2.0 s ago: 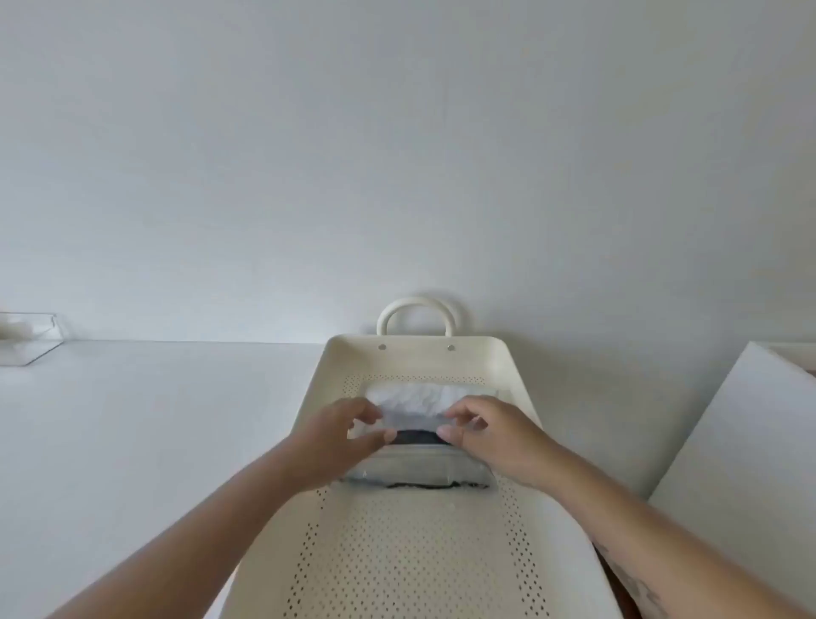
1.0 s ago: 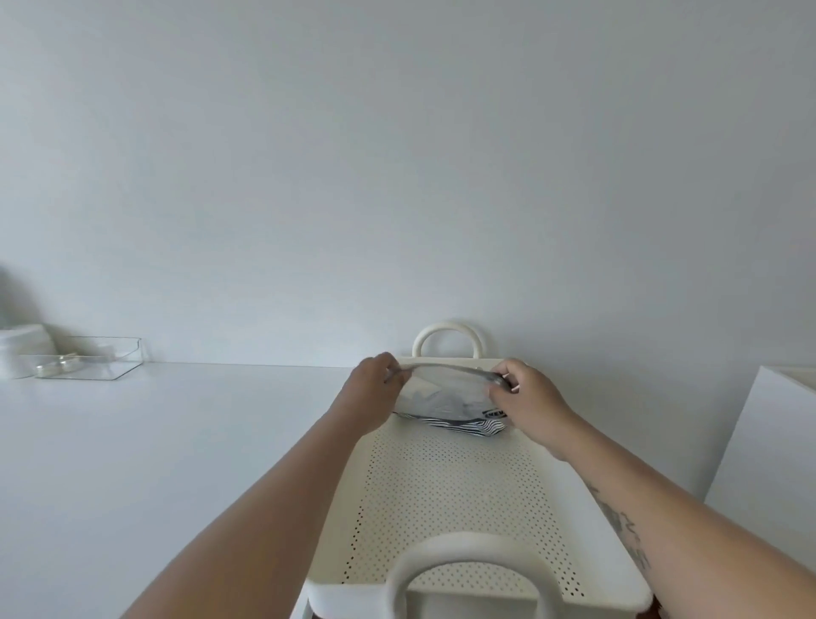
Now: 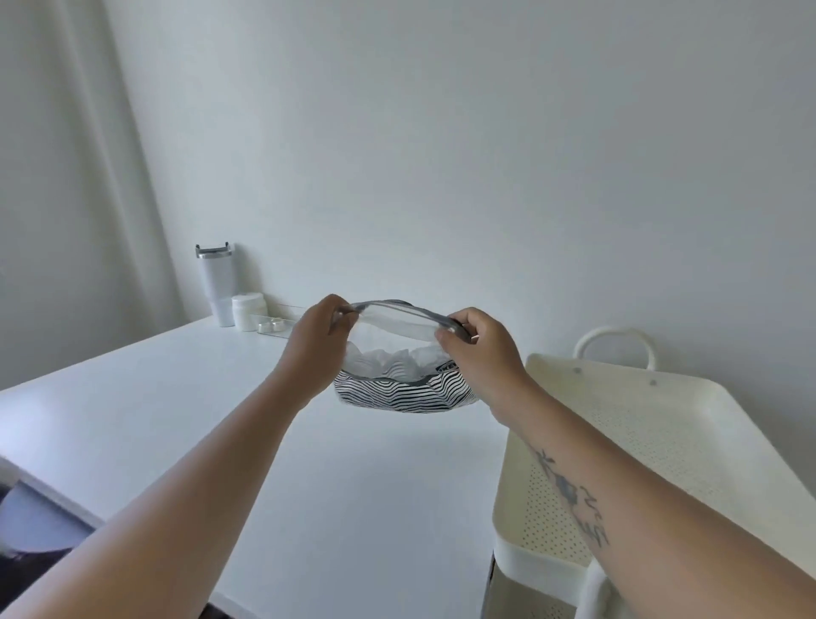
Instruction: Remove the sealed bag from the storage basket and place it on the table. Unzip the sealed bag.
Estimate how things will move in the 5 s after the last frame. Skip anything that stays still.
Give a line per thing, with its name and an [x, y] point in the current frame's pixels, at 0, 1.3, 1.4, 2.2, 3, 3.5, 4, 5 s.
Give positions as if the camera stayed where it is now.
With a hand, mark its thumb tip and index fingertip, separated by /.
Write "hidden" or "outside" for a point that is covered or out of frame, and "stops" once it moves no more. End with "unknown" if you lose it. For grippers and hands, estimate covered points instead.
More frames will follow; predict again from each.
clear zip bag with black stripes: [402, 357] [355, 400] [355, 403] [371, 420] [372, 426] [373, 419] [363, 416] [360, 419]
left hand: [351, 314]/[353, 326] [294, 398]/[303, 408] [297, 398]/[296, 415] [322, 422]/[329, 417] [324, 420]/[331, 425] [308, 426]/[313, 424] [305, 411]/[303, 427] [308, 414]/[309, 441]
right hand: [441, 333]/[442, 334] [417, 405]/[405, 403] [411, 410]/[407, 413] [426, 406]/[422, 431] [413, 425]/[414, 440] [436, 432]/[427, 430] [410, 433]/[417, 432] [417, 433]/[424, 429]

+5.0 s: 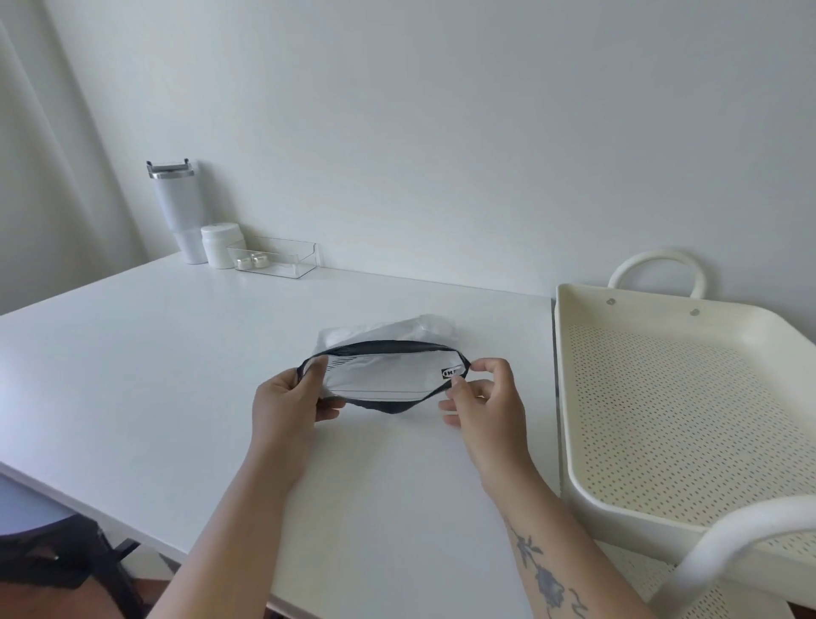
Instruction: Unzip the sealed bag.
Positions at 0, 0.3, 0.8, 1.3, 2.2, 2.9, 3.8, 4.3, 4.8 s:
left hand: [323, 358]/[325, 388] [336, 366]/[335, 370] [315, 374]/[312, 371] [404, 413]/[376, 354] [417, 423]/[413, 397] [424, 415]/[416, 412] [403, 406]/[404, 399] [404, 408]/[403, 409] [402, 403]/[403, 406]
right hand: [456, 375]/[466, 370] [471, 369]/[483, 373] [485, 381]/[475, 366] [475, 388]/[454, 363] [429, 386]/[418, 381] [422, 406]/[414, 401] [425, 398]/[422, 392] [422, 404]/[416, 402] [422, 407]/[414, 405]

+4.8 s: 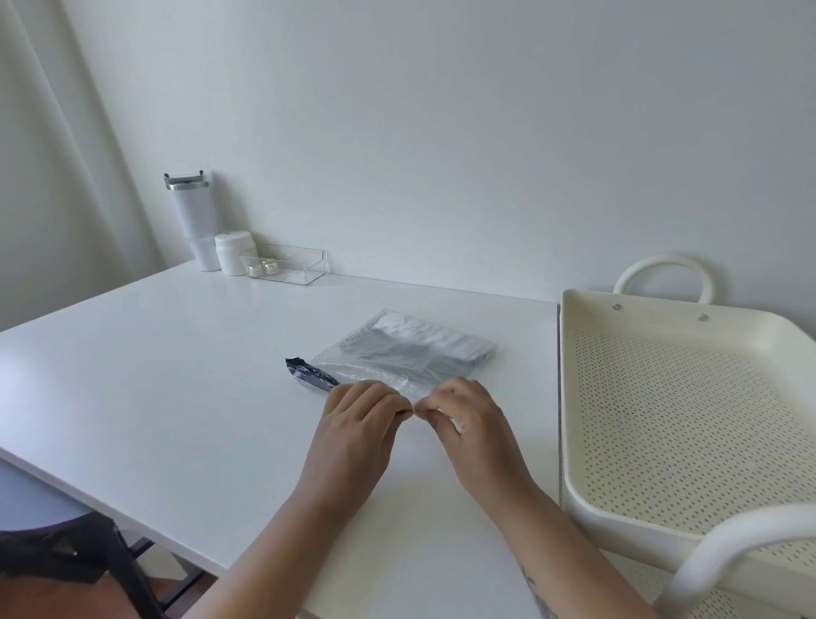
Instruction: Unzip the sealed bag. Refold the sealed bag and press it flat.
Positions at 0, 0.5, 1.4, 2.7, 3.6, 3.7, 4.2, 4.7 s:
clear zip bag with black stripes: [398, 357] [397, 357] [399, 358] [396, 364] [402, 355] [408, 353] [419, 357] [437, 356]
left hand: [402, 407]/[403, 411] [398, 406]/[397, 410] [394, 410]/[393, 413] [393, 407]/[393, 416] [412, 332]/[408, 337] [406, 334]/[402, 340] [431, 336]/[429, 334] [437, 327]/[435, 335]
right hand: [422, 411]/[415, 410] [414, 415]/[410, 406] [420, 411]/[419, 409] [422, 411]/[419, 410] [441, 323]/[438, 325] [450, 318]/[447, 318] [464, 316]/[458, 331] [479, 317]/[472, 331]

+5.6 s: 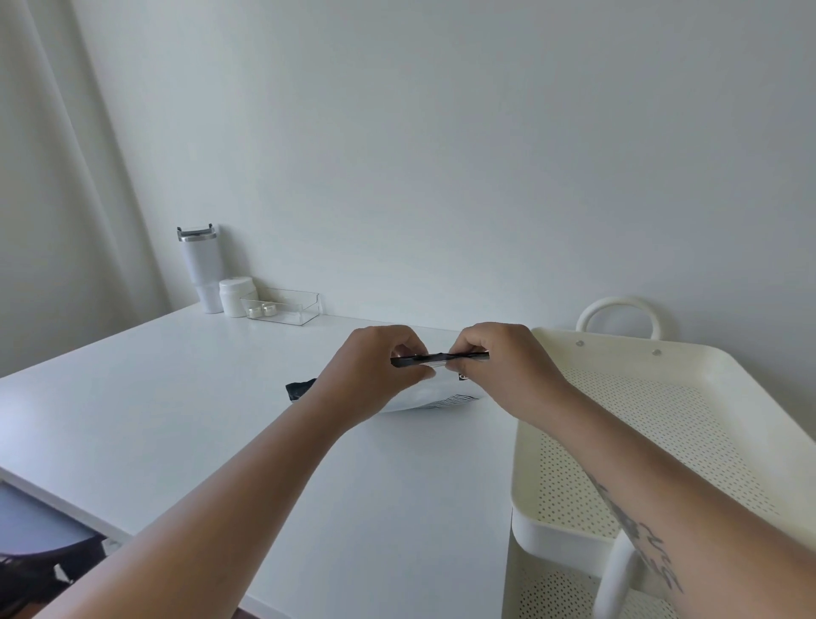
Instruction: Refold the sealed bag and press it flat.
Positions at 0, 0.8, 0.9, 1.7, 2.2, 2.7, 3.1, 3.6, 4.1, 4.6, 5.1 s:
clear zip bag with black stripes: [414, 392] [417, 394] [417, 394] [414, 396] [419, 397] [416, 400] [412, 402] [401, 409] [401, 408] [402, 391] [399, 387]
left hand: [429, 367]/[426, 364] [419, 353]/[420, 364] [424, 353]/[424, 362] [417, 361]/[419, 364] [411, 358]/[405, 366] [393, 362]/[390, 371] [394, 362]/[388, 365] [379, 369]/[373, 371] [373, 384]/[360, 368] [335, 344]/[338, 340] [328, 333]/[326, 335]
right hand: [450, 361]/[453, 369] [445, 359]/[441, 363] [440, 354]/[437, 361] [435, 352]/[433, 365] [441, 352]/[438, 362] [430, 352]/[429, 365] [416, 352]/[415, 365] [405, 368]/[408, 378] [393, 367]/[395, 377] [402, 332]/[408, 339] [375, 300]/[384, 293]

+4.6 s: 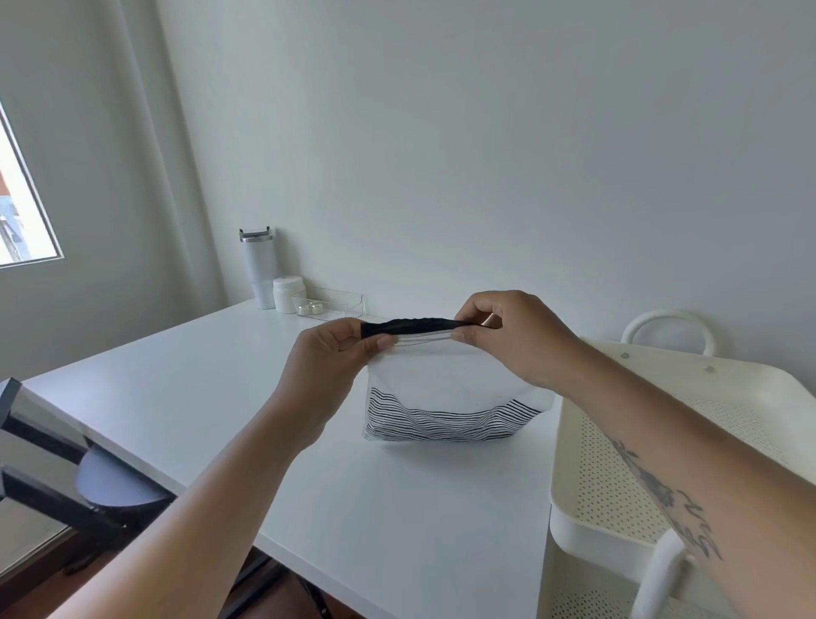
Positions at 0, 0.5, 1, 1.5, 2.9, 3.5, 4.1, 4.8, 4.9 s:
clear zip bag with black stripes: [450, 385] [448, 381] [447, 372] [442, 379] [445, 378] [359, 359] [400, 476] [405, 468] [405, 468]
left hand: [392, 338]/[394, 335] [387, 328]/[384, 330] [396, 307]/[387, 307] [368, 282]/[377, 295] [390, 287]/[398, 286] [333, 215]/[325, 231] [353, 459]/[352, 429] [361, 457]/[362, 439] [362, 456]/[362, 439]
right hand: [452, 331]/[457, 337] [430, 300]/[438, 294] [401, 260]/[410, 271] [401, 292]/[412, 297] [459, 311]/[472, 320] [427, 284]/[428, 294] [372, 435]/[363, 409] [375, 452]/[373, 418] [375, 451]/[373, 417]

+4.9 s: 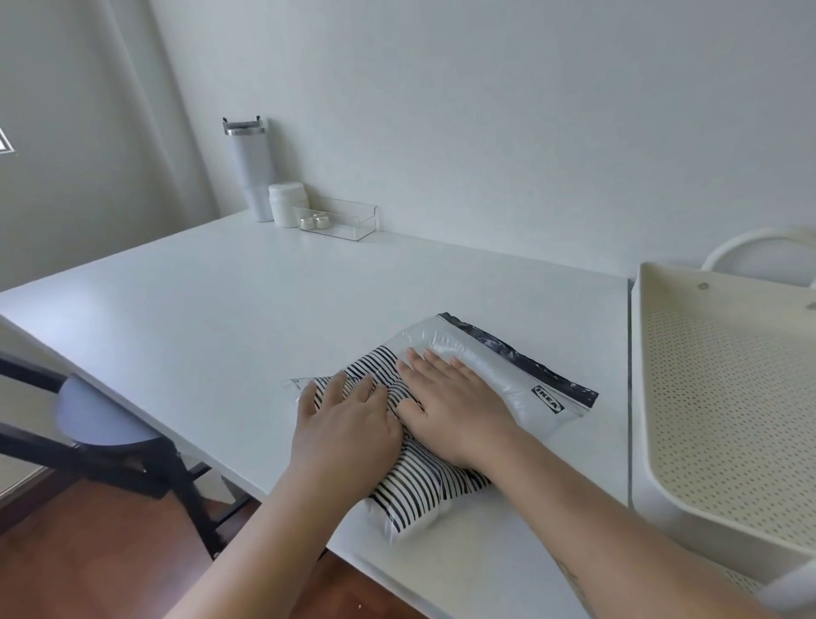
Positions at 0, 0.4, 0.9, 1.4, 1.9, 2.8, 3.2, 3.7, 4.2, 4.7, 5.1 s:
left hand: [388, 402]/[386, 378] [389, 402]/[385, 385] [388, 407]/[382, 379] [408, 434]/[385, 392] [413, 437]/[390, 397] [342, 429]/[332, 411] [363, 411]/[352, 374] [393, 431]/[368, 394] [410, 383]/[385, 346] [403, 400]/[380, 364] [420, 394]/[390, 355]
right hand: [403, 395]/[398, 353] [403, 395]/[398, 356] [408, 398]/[399, 360] [411, 406]/[391, 373] [453, 379]/[453, 343] [410, 361]/[409, 329] [418, 362]/[407, 322] [415, 416]/[414, 370] [428, 373]/[422, 330] [413, 387]/[405, 352] [443, 409]/[435, 363]

